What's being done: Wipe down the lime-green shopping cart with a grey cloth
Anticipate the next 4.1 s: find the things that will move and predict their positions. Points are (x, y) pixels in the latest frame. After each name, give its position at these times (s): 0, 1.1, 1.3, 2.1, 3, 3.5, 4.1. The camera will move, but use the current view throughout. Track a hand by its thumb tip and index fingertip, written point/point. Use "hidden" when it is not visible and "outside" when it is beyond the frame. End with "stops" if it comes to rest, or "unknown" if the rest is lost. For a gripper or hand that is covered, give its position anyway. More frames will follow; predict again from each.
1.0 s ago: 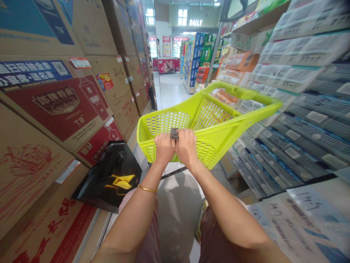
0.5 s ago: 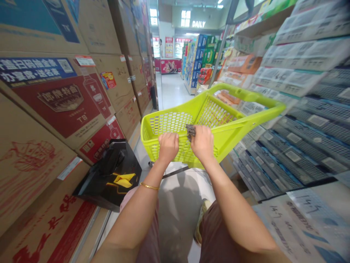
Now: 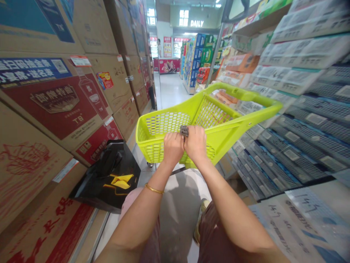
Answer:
left hand: (181, 137)/(182, 141) (175, 136)/(177, 140) (176, 136)/(177, 140) (174, 135)/(176, 139) (172, 134)/(172, 138) (183, 135)/(183, 137) (181, 135)/(184, 138)
right hand: (187, 135)/(187, 130) (181, 137)/(179, 132) (190, 135)/(187, 129) (186, 135)/(183, 129) (189, 135)/(186, 130) (192, 134)/(190, 128) (190, 136)/(187, 129)

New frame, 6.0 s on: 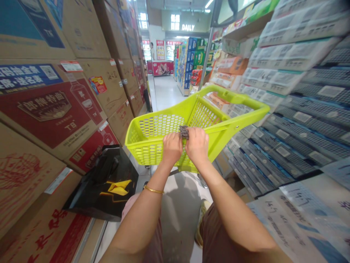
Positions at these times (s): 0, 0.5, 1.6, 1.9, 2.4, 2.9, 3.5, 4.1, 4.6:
grey cloth: (184, 132) (198, 128) (202, 125) (189, 131) (203, 125) (205, 124) (189, 131) (196, 128) (222, 121)
left hand: (180, 138)/(182, 140) (182, 137)/(182, 139) (188, 134)/(189, 137) (185, 135)/(187, 139) (187, 134)/(187, 137) (187, 134)/(187, 137) (186, 135)/(186, 139) (193, 132)/(195, 133) (197, 130)/(196, 136)
right hand: (190, 138)/(186, 131) (203, 133)/(201, 126) (207, 131)/(203, 124) (195, 136)/(190, 129) (208, 132)/(204, 124) (212, 132)/(208, 124) (196, 136)/(191, 129) (199, 133)/(197, 127) (230, 129)/(226, 119)

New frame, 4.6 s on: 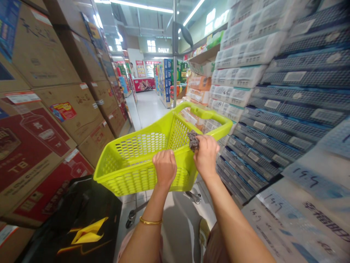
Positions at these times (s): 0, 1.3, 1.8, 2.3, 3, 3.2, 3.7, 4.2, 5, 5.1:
grey cloth: (193, 140) (174, 150) (175, 150) (172, 165) (171, 166) (175, 157) (167, 166) (165, 166) stops
left hand: (171, 152)/(172, 157) (168, 156)/(169, 158) (168, 160)/(169, 152) (167, 158)/(167, 154) (164, 158)/(164, 154) (164, 159)/(166, 156) (162, 158)/(163, 155) (159, 158)/(159, 156) (157, 160)/(159, 156) (157, 160)/(159, 157)
right hand: (201, 148)/(196, 138) (181, 155)/(176, 148) (180, 161)/(174, 153) (177, 170)/(171, 166) (175, 170)/(168, 167) (179, 164)/(173, 159) (171, 172)/(166, 168) (168, 171)/(163, 167) (169, 167)/(164, 164) (169, 167)/(164, 163)

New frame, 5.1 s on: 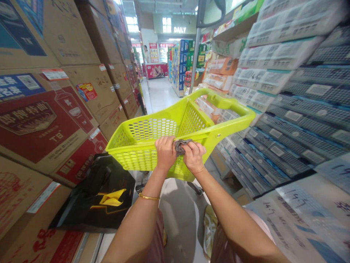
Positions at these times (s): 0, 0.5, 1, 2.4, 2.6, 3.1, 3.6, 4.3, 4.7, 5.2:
lime-green shopping cart: (178, 135) (177, 135) (177, 135) (174, 136) (175, 135) (175, 135) (175, 135) (174, 134) (173, 133) (173, 131)
grey cloth: (181, 147) (180, 151) (180, 147) (180, 142) (182, 143) (186, 144) (183, 152) (187, 144) (184, 154) (184, 144)
left hand: (175, 142)/(176, 139) (176, 139)/(175, 139) (175, 141)/(175, 140) (172, 146)/(173, 134) (175, 144)/(177, 134) (179, 144)/(180, 134) (178, 143)/(178, 133) (180, 156)/(180, 154) (177, 155)/(179, 153) (176, 153)/(177, 153)
right hand: (186, 150)/(181, 145) (183, 153)/(178, 149) (184, 150)/(179, 147) (186, 147)/(180, 142) (185, 148)/(181, 143) (190, 148)/(186, 143) (186, 157)/(182, 153) (191, 150)/(187, 144) (187, 159)/(184, 154) (187, 150)/(184, 145)

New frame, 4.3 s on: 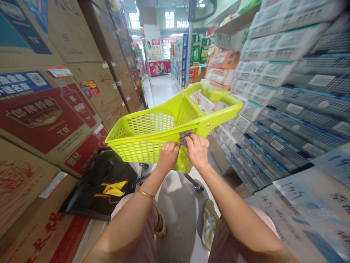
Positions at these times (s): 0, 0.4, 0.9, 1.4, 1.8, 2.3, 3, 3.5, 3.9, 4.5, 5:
grey cloth: (185, 137) (182, 148) (182, 138) (185, 138) (179, 147) (186, 137) (181, 145) (178, 151) (184, 139) (181, 157) (179, 146)
right hand: (188, 143)/(185, 138) (185, 153)/(182, 148) (185, 144)/(182, 139) (188, 144)/(184, 139) (183, 152)/(180, 147) (190, 144)/(186, 139) (185, 148)/(181, 145) (181, 156)/(177, 152) (187, 145)/(183, 140) (184, 161)/(180, 157) (182, 152)/(179, 147)

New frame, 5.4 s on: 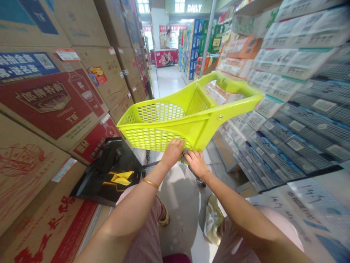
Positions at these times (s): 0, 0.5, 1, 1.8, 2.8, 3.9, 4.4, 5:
grey cloth: (185, 155) (189, 143) (185, 154) (184, 158) (185, 158) (193, 141) (191, 144) (199, 126)
left hand: (181, 147)/(183, 142) (181, 150)/(182, 147) (180, 150)/(182, 148) (181, 151)/(182, 149) (181, 150)/(184, 148) (187, 149)/(187, 149) (188, 142)/(189, 138) (188, 136)/(187, 138)
right hand: (188, 159)/(184, 155) (192, 148)/(188, 144) (187, 156)/(184, 153) (185, 161)/(183, 159) (188, 159)/(184, 156) (198, 144)/(192, 140) (196, 148)/(191, 144) (205, 131)/(199, 125)

